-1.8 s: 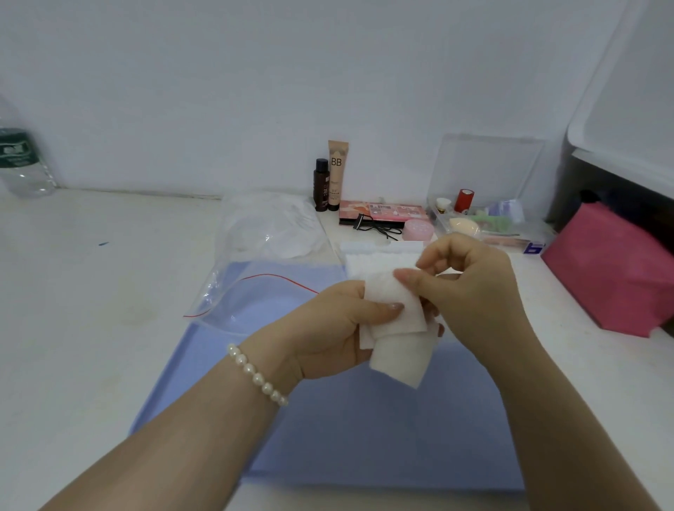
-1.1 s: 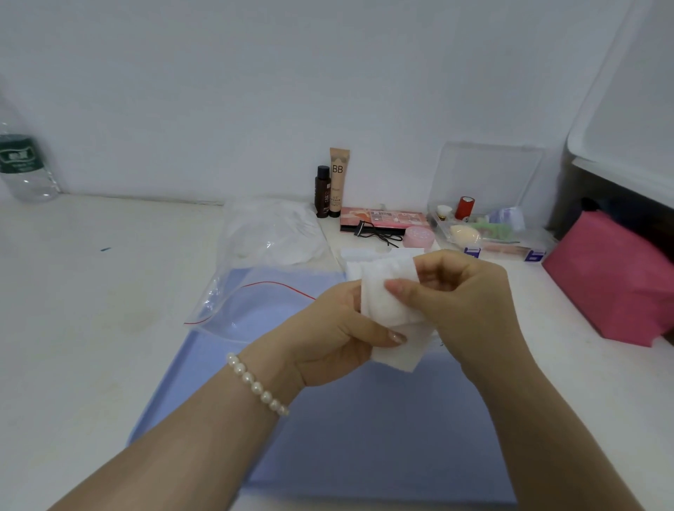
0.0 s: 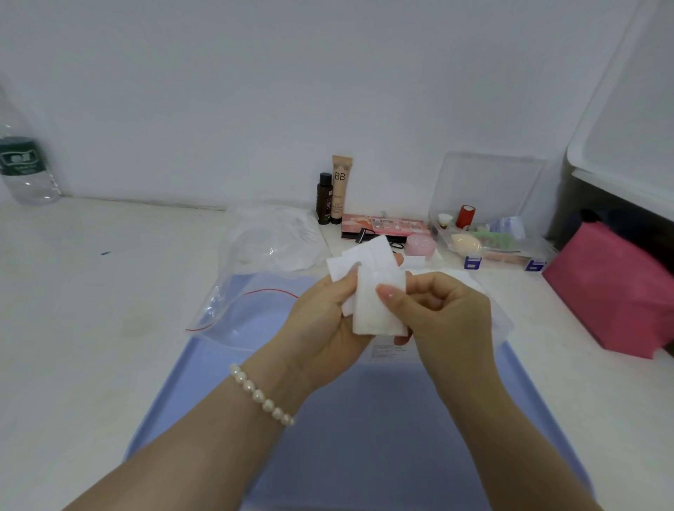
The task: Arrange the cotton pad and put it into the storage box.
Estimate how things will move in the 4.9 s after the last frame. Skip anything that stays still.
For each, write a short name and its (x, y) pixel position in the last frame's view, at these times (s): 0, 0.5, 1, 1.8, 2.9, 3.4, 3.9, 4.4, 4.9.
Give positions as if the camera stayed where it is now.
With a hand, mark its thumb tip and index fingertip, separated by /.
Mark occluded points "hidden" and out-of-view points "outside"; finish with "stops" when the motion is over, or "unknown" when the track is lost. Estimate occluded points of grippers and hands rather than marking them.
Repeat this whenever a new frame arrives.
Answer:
stack of white cotton pads: (372, 287) (371, 283) (392, 267) (379, 289) (393, 281) (388, 285) (392, 286) (414, 290) (396, 305)
left hand: (358, 264)/(393, 265) (354, 263)/(392, 263) (346, 259)/(366, 255) (340, 252)/(410, 274) (374, 268)/(419, 273) (401, 278)/(425, 284) (401, 293)/(422, 276) (390, 318)/(384, 274) (340, 300)/(349, 315)
right hand: (379, 282)/(389, 290) (378, 281)/(407, 283) (428, 252)/(437, 254) (368, 284)/(391, 280) (396, 271)/(405, 278) (387, 274)/(401, 283) (401, 266)/(424, 248) (418, 279)/(421, 278) (391, 292)/(412, 285)

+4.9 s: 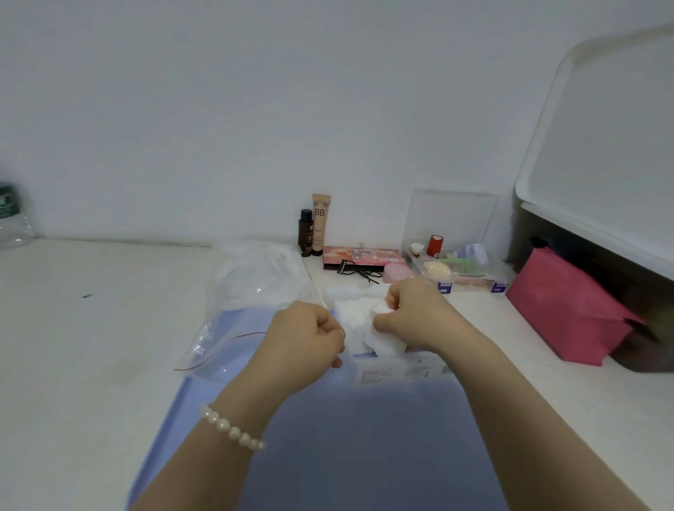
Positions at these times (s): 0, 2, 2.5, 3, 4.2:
clear zip bag with red seal: (254, 303) (272, 300) (258, 287) (259, 289) (257, 294)
left hand: (329, 331)/(339, 344) (245, 282)/(247, 292) (223, 253)/(231, 260) (231, 256)/(240, 261) (252, 406)/(255, 388)

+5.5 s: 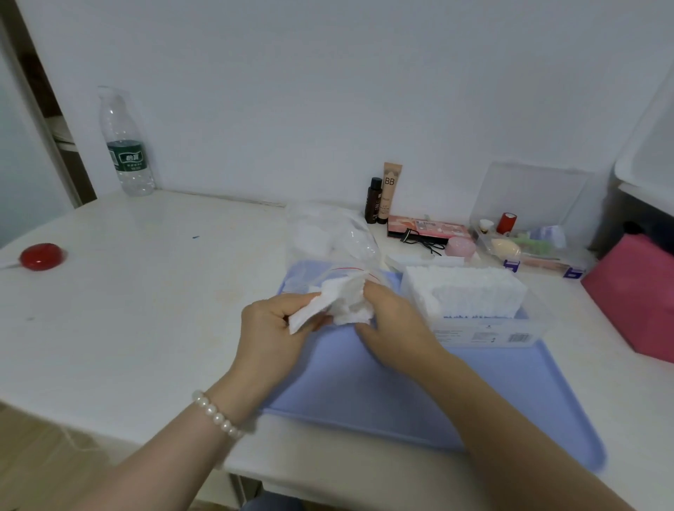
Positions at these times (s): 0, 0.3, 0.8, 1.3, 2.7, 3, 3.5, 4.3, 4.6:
stack of white cotton pads: (337, 301) (326, 280) (435, 269) (454, 287) (437, 285) (437, 286) (422, 284) (456, 329) (452, 327)
left hand: (322, 309)/(331, 300) (318, 287)/(320, 283) (432, 267)/(440, 272) (442, 258)/(428, 274) (399, 238)/(461, 262) (430, 264)/(457, 267) (418, 264)/(436, 263) (446, 285)/(464, 300) (432, 269)/(466, 299)
right hand: (361, 315)/(350, 286) (395, 306)/(369, 279) (433, 265)/(436, 264) (456, 278)/(454, 275) (443, 269)/(470, 292) (440, 270)/(466, 293) (507, 244)/(483, 254) (446, 289)/(436, 305) (436, 291)/(434, 309)

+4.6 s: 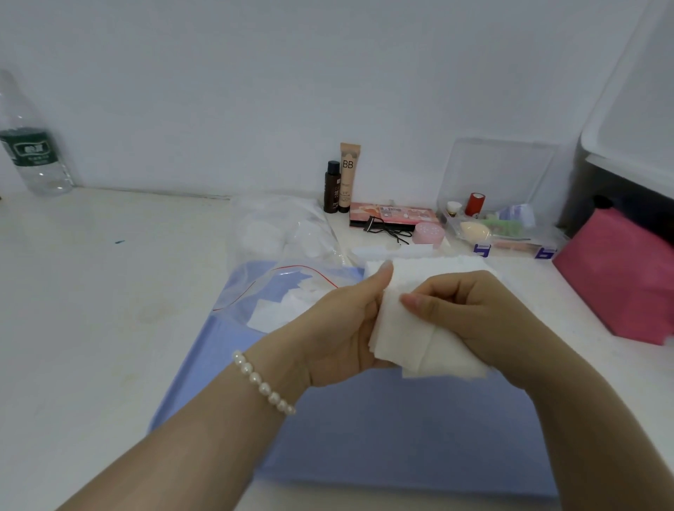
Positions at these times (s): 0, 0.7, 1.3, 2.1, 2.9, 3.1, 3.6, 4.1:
stack of white cotton pads: (419, 335) (424, 302) (402, 286) (382, 270) (373, 296) (376, 293) (372, 308) (365, 321)
left hand: (393, 265)/(435, 297) (402, 284)/(426, 281) (383, 260)/(408, 255) (368, 246)/(377, 242) (367, 283)/(384, 271) (365, 271)/(388, 270) (353, 249)/(395, 276) (328, 257)/(378, 281)
right hand: (398, 293)/(396, 315) (434, 296)/(429, 262) (425, 251)/(451, 262) (410, 273)/(431, 256) (383, 274)/(417, 281) (393, 271)/(417, 279) (381, 284)/(399, 292) (338, 372)/(336, 303)

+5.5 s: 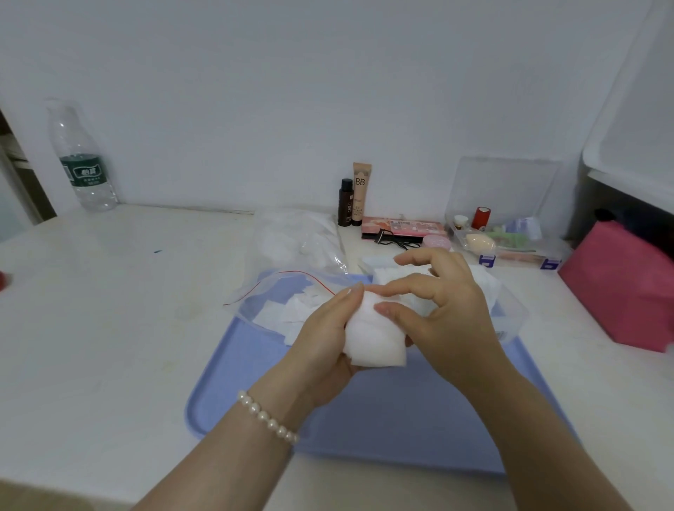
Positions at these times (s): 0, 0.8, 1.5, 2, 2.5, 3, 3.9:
stack of white cotton pads: (375, 331) (380, 329) (427, 264) (448, 287) (450, 299) (449, 292) (429, 307)
left hand: (364, 285)/(390, 291) (398, 338)/(406, 303) (405, 258)/(391, 244) (391, 286)/(395, 283) (391, 296)/(404, 293) (410, 294)/(412, 277) (404, 297)/(395, 269)
right hand: (378, 299)/(372, 287) (377, 295)/(385, 296) (421, 256)/(431, 261) (452, 286)/(460, 272) (486, 279)/(447, 303) (440, 292)/(441, 276) (424, 304)/(442, 282)

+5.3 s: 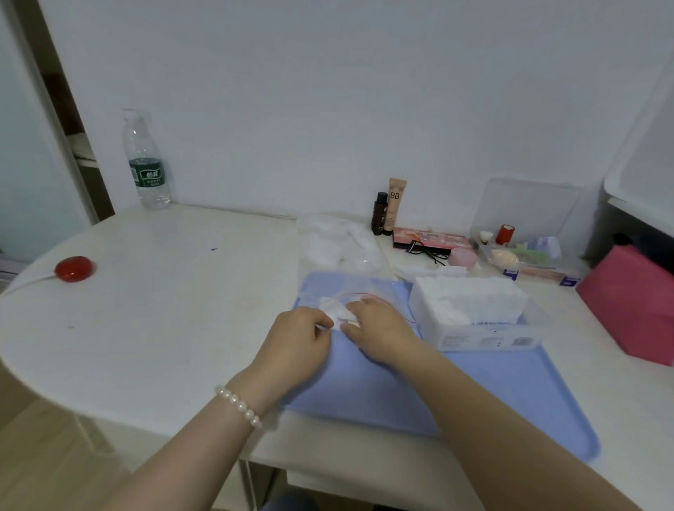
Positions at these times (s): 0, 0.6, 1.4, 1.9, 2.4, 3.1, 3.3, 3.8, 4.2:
loose bunch of white cotton pads: (338, 313) (355, 318) (397, 309) (420, 295) (463, 265) (455, 274) (455, 275) stops
left hand: (319, 322)/(331, 318) (328, 325)/(340, 316) (369, 328)/(352, 329) (374, 298)/(380, 291) (425, 247)/(434, 245) (429, 268)/(447, 273) (427, 276)/(444, 272) (416, 255)/(448, 264) (435, 261)/(453, 268)
right hand: (345, 322)/(348, 314) (384, 321)/(362, 300) (393, 315)/(393, 305) (435, 291)/(436, 287) (478, 234)/(473, 255) (425, 292)/(441, 286) (431, 290)/(447, 283) (438, 272)/(448, 271) (435, 273)/(446, 280)

